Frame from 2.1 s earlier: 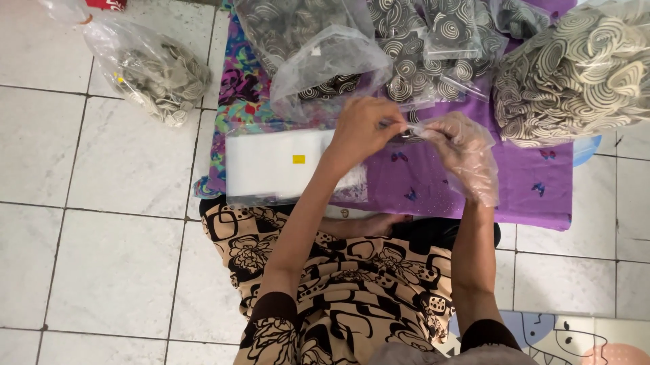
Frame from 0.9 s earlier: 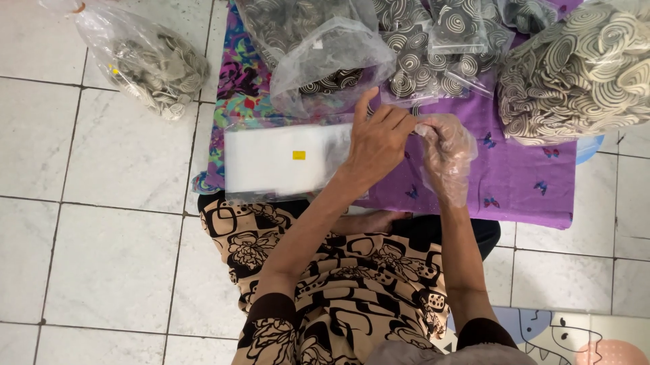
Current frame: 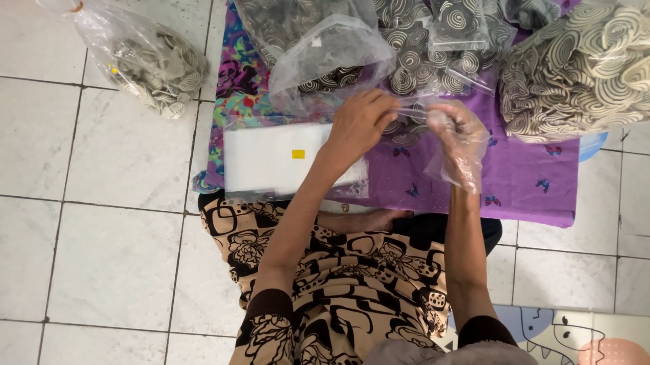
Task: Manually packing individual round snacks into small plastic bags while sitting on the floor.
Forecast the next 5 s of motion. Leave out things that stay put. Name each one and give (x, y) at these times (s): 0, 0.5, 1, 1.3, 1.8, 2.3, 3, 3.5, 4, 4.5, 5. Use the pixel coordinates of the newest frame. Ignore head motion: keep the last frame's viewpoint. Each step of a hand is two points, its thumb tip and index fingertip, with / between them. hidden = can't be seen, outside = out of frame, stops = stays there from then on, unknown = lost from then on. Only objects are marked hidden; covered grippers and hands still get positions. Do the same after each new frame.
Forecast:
small zip bag filled with spiral snacks: (409, 120) (409, 131) (411, 128) (419, 130) (429, 130) (432, 131) (431, 130) (424, 125) (421, 124) (415, 121) (409, 121)
left hand: (395, 115)/(397, 107) (403, 127)/(404, 122) (408, 124)/(407, 124) (406, 126)/(405, 125) (425, 124)/(425, 128) (435, 125)/(433, 128) (430, 123)/(425, 127) (422, 118)/(421, 121) (417, 112)/(419, 117) (412, 114)/(413, 118) (402, 109)/(404, 114)
right hand: (423, 118)/(425, 112) (415, 129)/(416, 124) (424, 126)/(423, 121) (434, 131)/(435, 124) (438, 133)/(437, 126) (446, 126)/(439, 124) (442, 126)/(436, 123) (432, 124)/(431, 119) (434, 119)/(428, 115) (423, 115)/(422, 112) (421, 112)/(419, 112)

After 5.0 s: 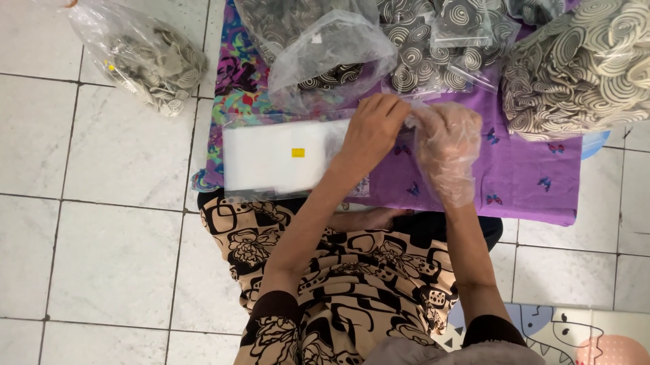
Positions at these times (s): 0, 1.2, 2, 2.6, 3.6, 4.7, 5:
small zip bag filled with spiral snacks: (409, 120) (402, 122) (397, 122) (400, 122) (415, 123) (442, 21) (414, 11)
left hand: (403, 107)/(404, 112) (395, 113)/(400, 112) (388, 111)/(394, 112) (388, 107)/(394, 113) (401, 117)/(404, 102) (419, 37)/(418, 28) (432, 14)/(430, 11)
right hand: (422, 111)/(419, 110) (410, 109)/(406, 110) (399, 110)/(400, 110) (405, 112)/(411, 113) (436, 122)/(440, 113) (454, 105)/(441, 87) (460, 106)/(443, 87)

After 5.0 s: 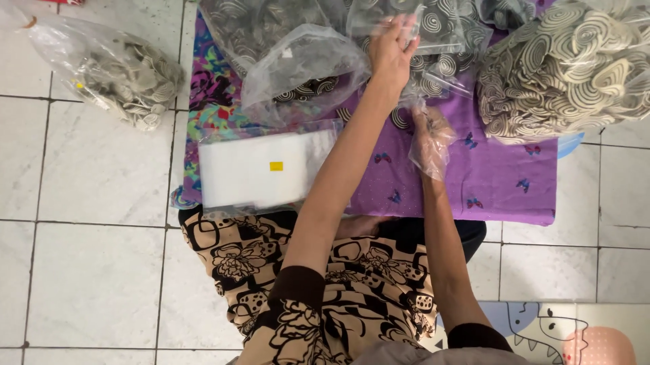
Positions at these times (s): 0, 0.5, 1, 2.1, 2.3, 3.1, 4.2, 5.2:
stack of empty clear zip bags: hidden hidden hidden hidden hidden (293, 168) (311, 164) (307, 164)
left hand: (401, 23)/(399, 21) (390, 14)/(397, 14) (344, 168)/(317, 131) (304, 148)/(297, 131) (300, 142)/(297, 140) (293, 143)/(292, 146) (282, 150)/(271, 128) (282, 149)/(272, 129)
right hand: (434, 113)/(416, 95) (435, 112)/(412, 99) (426, 108)/(432, 97) (405, 113)/(405, 115) (404, 115)/(404, 117) (328, 163)/(329, 133) (345, 155)/(356, 126) (340, 155)/(340, 143)

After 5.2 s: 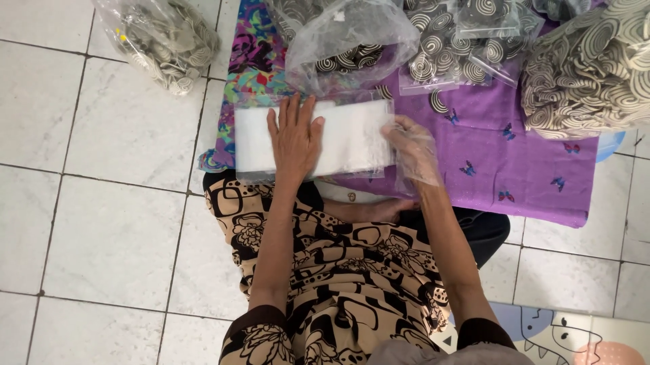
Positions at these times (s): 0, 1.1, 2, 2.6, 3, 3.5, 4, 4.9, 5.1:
stack of empty clear zip bags: (345, 136) (352, 136) (329, 136) stops
right hand: (381, 129)/(381, 117) (375, 133)/(396, 102) (373, 139)/(371, 115) (371, 127)/(369, 123) (382, 131)/(381, 128) (375, 147)/(370, 128) (352, 141)/(351, 119) (369, 143)/(362, 128) (376, 142)/(368, 129)

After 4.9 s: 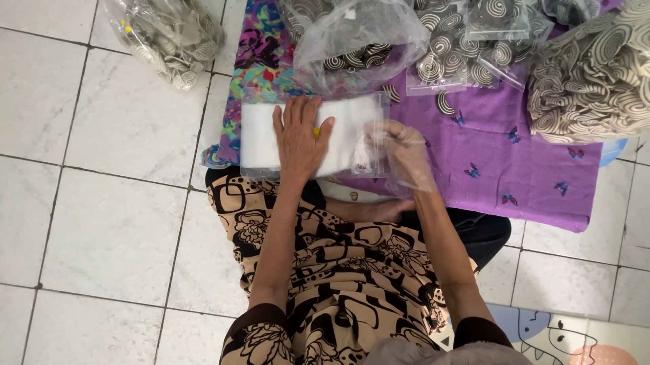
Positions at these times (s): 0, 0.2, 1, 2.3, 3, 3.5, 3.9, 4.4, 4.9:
stack of empty clear zip bags: (333, 134) (333, 134) (334, 134) (371, 134) (361, 139) (360, 139) (390, 134) (396, 131) (398, 133)
left hand: (333, 119)/(318, 101) (334, 120)/(318, 101) (354, 172)/(339, 106) (295, 120)/(278, 96) (296, 119)/(277, 96) (295, 121)/(277, 96) (296, 119)/(278, 97) (405, 153)/(398, 119) (403, 153)/(397, 119)
right hand: (376, 142)/(370, 127) (383, 142)/(375, 128) (378, 139)/(374, 120) (417, 126)/(418, 106) (402, 130)/(416, 93) (394, 135)/(408, 94) (423, 125)/(436, 96) (439, 119)/(461, 90) (428, 126)/(445, 100)

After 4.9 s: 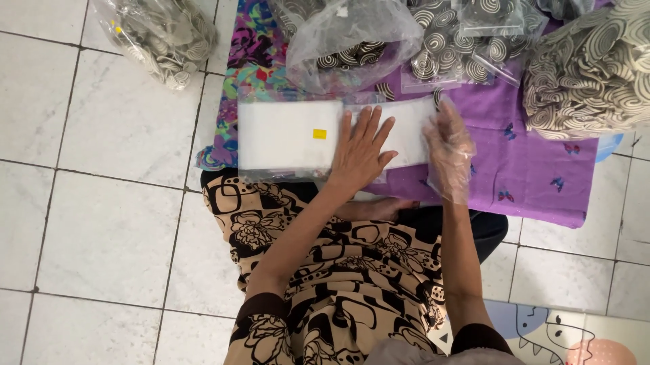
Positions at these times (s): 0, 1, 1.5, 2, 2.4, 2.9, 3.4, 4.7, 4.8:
single empty clear zip bag: hidden (423, 129) (431, 90) (405, 92) (406, 159) (416, 152) (412, 152) (419, 151) (419, 151)
left hand: (398, 152)/(392, 118) (407, 128)/(411, 117) (406, 100)/(403, 96) (384, 108)/(378, 104) (411, 154)/(419, 129) (391, 141)/(403, 136) (403, 139)/(420, 115) (414, 151)/(422, 126) (413, 151)/(422, 128)
right hand: (423, 124)/(439, 99) (458, 134)/(451, 125) (491, 112)/(434, 113) (432, 129)/(433, 131) (423, 138)/(427, 141) (429, 145)/(472, 110) (419, 139)/(420, 142) (428, 131)/(427, 134) (430, 131)/(428, 134)

